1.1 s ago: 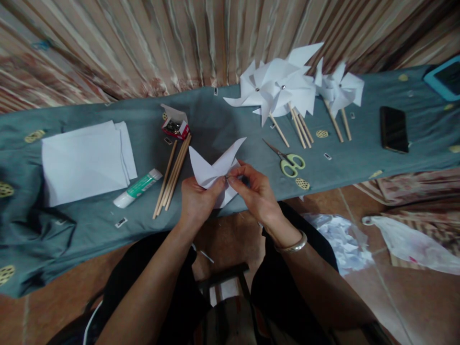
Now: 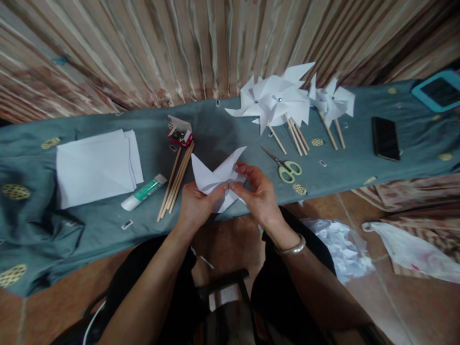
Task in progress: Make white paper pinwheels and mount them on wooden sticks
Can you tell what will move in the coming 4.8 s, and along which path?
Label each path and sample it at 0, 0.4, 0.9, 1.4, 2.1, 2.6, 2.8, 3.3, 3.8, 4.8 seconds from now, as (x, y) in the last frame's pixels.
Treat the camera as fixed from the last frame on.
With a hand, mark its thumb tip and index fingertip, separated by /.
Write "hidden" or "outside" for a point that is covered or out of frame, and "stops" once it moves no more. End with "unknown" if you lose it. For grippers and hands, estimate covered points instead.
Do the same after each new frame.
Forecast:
white paper pinwheel: (219, 178) (222, 180) (225, 183) (225, 181) (224, 185) (226, 187) stops
right hand: (229, 184)/(236, 172) (229, 184)/(242, 158) (231, 187)/(240, 160) (229, 183)/(240, 161) (227, 187)/(232, 177) (228, 188)/(233, 182) (230, 189)/(232, 184) (231, 190)/(231, 184) stops

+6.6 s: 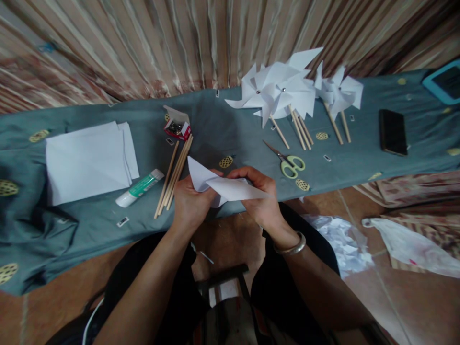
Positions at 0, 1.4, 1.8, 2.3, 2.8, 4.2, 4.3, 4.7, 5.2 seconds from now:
white paper pinwheel: (224, 186) (227, 185) (225, 185) (228, 182) (232, 184) (240, 184) (244, 183) (253, 187) (259, 190)
wooden stick: (178, 172) (178, 172) (178, 172) (178, 172) (176, 165) (218, 172) (220, 172) (234, 174) (246, 176)
silver thumbtack: hidden (228, 185) (227, 187) (233, 181) (237, 183) hidden hidden hidden hidden
left hand: (222, 183)/(220, 175) (232, 187)/(221, 183) (232, 188)/(222, 180) (221, 180)/(218, 172) (180, 166)/(186, 159) (220, 179)/(220, 178) (222, 180)/(221, 182) (227, 189)/(226, 191) (227, 193)/(226, 192)
right hand: (232, 188)/(228, 182) (229, 187)/(229, 177) (226, 187)/(228, 177) (232, 183)/(237, 172) (238, 184)/(242, 176) (255, 187)/(255, 181) (264, 184)/(260, 180) (273, 189)/(268, 176) (273, 192)/(276, 176)

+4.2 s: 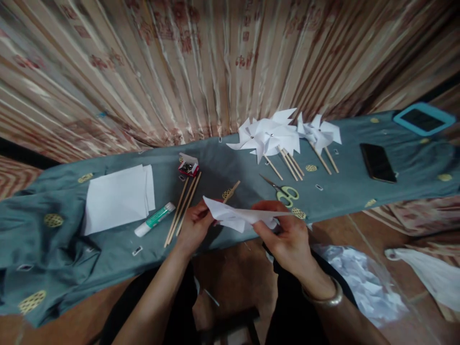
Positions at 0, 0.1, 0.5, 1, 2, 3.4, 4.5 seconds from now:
white paper pinwheel: (239, 216) (240, 215) (247, 218) (251, 222) (253, 222) (244, 206) (232, 213)
wooden stick: (221, 204) (223, 204) (235, 205) (245, 207) (249, 209) (214, 224) (196, 232)
left hand: (223, 211)/(223, 209) (224, 211)/(224, 213) (229, 219)/(228, 221) (229, 223)/(229, 222) (231, 225)/(229, 224) (221, 220)/(226, 218) (230, 218)/(227, 213)
right hand: (251, 218)/(250, 212) (257, 215)/(253, 212) (264, 220)/(257, 210) (264, 223)/(261, 210) (265, 223)/(262, 210) (244, 208)/(246, 200) (233, 216)/(234, 216)

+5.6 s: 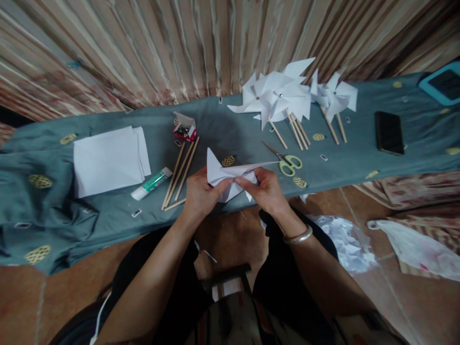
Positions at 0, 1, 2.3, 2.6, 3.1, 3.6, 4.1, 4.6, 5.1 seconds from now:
white paper pinwheel: (233, 178) (232, 183) (230, 181) (231, 185) (232, 189) stops
left hand: (230, 178)/(226, 181) (228, 183)/(221, 190) (225, 182)/(221, 188) (227, 184)/(223, 190) (228, 186)/(222, 192) (227, 187)/(222, 191) (227, 187)/(223, 194) stops
right hand: (235, 179)/(236, 180) (229, 185)/(231, 185) (243, 176)/(250, 150) (232, 186)/(227, 177) (231, 187)/(228, 186) stops

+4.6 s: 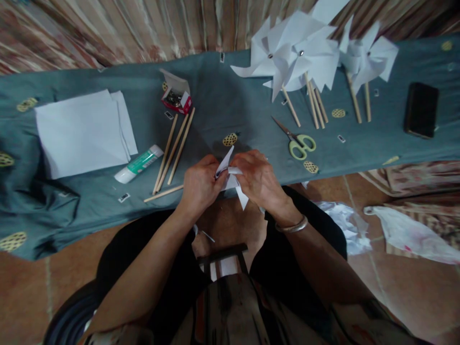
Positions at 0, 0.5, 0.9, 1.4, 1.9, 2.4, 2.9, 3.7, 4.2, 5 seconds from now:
white paper pinwheel: (231, 175) (231, 175) (231, 176) (222, 155) (178, 98) (183, 98) (191, 93) (210, 69) (213, 73) (228, 77)
wooden stick: (183, 187) (184, 187) (184, 187) (171, 181) (179, 171) (189, 159) (198, 158) (214, 143) (216, 145) (224, 156)
silver thumbtack: hidden hidden hidden hidden (178, 102) (183, 102) (191, 93) (210, 69) (213, 73) (228, 77)
left hand: (227, 170)/(221, 179) (228, 169)/(222, 179) (228, 169)/(223, 179) (215, 154)/(210, 155) (178, 107)/(175, 110) (181, 103)/(180, 111) (195, 113)/(190, 123) (219, 148)/(215, 142) (221, 152)/(214, 146) (229, 154)/(225, 147)
right hand: (233, 170)/(229, 173) (233, 170)/(227, 172) (234, 170)/(227, 172) (235, 158)/(247, 122) (245, 137)/(239, 131) (190, 188)/(189, 181) (198, 183)/(198, 186) (207, 169)/(208, 170) (239, 133)/(238, 134) (238, 130)/(239, 127)

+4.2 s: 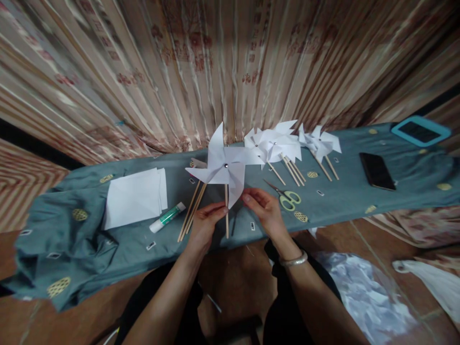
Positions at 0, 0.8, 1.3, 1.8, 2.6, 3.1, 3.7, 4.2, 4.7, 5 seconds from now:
white paper pinwheel: (226, 165) (234, 168) (231, 168) (236, 171) (232, 168) (232, 168) (235, 170) stops
wooden stick: (227, 203) (232, 211) (231, 207) (234, 210) (231, 205) (232, 205) (234, 212) stops
silver thumbtack: (226, 165) (234, 168) (231, 168) (236, 171) (232, 168) (232, 168) (235, 170) stops
left hand: (230, 208)/(226, 203) (236, 209)/(233, 204) (234, 210)/(230, 204) (236, 214)/(233, 208) (235, 212)/(231, 206) (236, 211)/(232, 205) (239, 211)/(235, 207) stops
right hand: (241, 197)/(241, 195) (241, 196)/(242, 192) (255, 189)/(250, 197) (267, 181)/(272, 175) (250, 191)/(256, 187) (243, 197)/(247, 191) (231, 205)/(237, 204) (271, 180)/(274, 174) (267, 181)/(270, 177) (264, 183)/(265, 180)

